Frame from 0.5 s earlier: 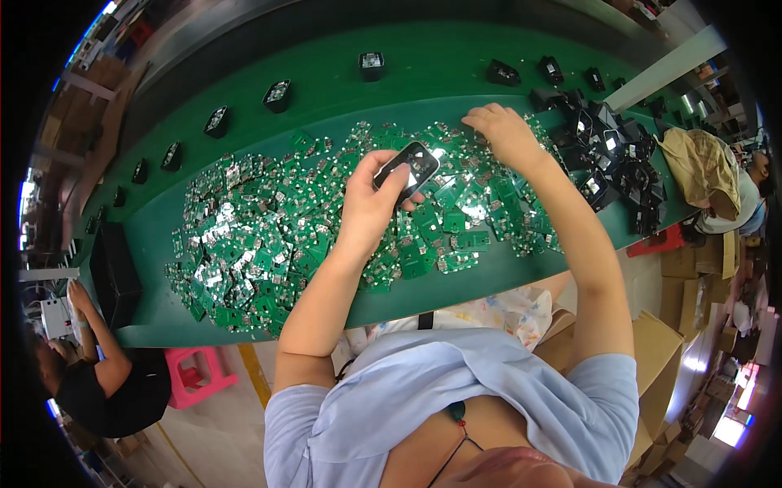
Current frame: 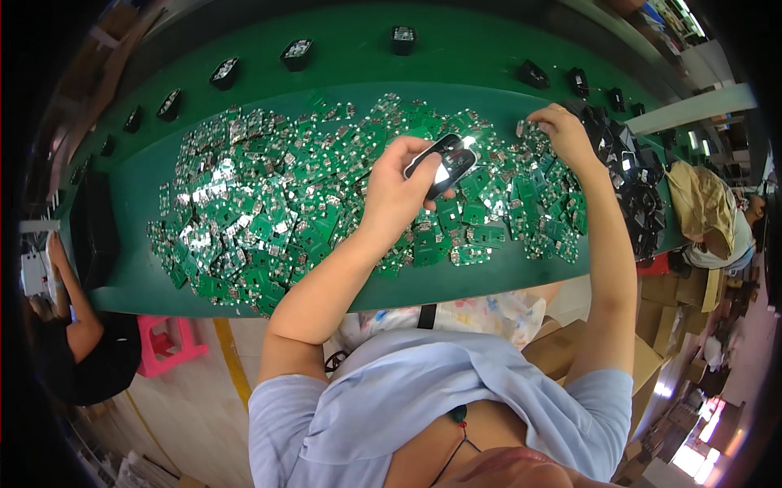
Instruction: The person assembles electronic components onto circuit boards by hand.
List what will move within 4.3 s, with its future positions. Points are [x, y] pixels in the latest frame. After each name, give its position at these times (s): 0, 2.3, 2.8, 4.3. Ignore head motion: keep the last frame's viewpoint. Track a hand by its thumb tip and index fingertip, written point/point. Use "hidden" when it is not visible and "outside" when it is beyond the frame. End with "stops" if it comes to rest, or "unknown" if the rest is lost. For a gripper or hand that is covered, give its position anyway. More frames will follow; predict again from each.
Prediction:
black plastic housing: [441, 166] [450, 171] [440, 189] [437, 183]
small green circuit board: [527, 128] [480, 190] [479, 186] [470, 168]
left hand: [438, 154]/[439, 152] [463, 184]/[470, 175] [463, 188]/[467, 177] [454, 176]/[450, 151]
right hand: [543, 126]/[533, 111] [486, 184]/[491, 178] [487, 194]/[492, 186] [488, 196]/[498, 158]

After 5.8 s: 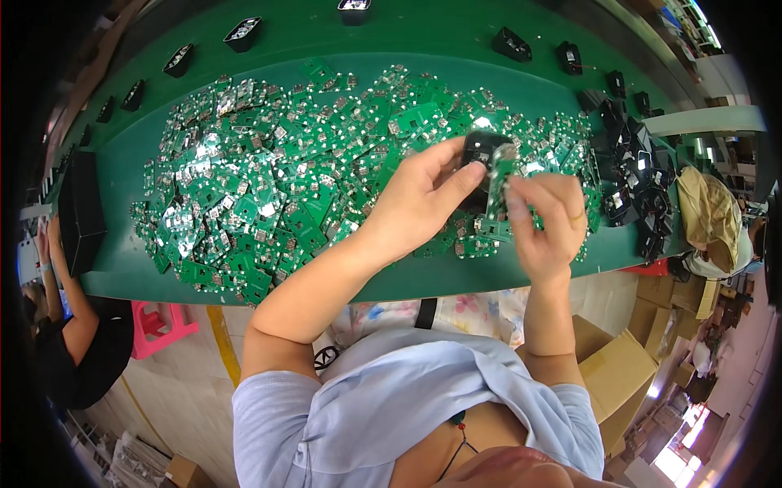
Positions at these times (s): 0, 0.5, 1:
black plastic housing: [481, 165] [482, 154] [505, 72]
small green circuit board: [500, 177] [485, 151] [506, 68]
left hand: [484, 169]/[489, 150] [489, 179]/[474, 130] [504, 71]/[498, 52]
right hand: [505, 194]/[510, 183] [495, 180]/[494, 160] [507, 90]/[515, 60]

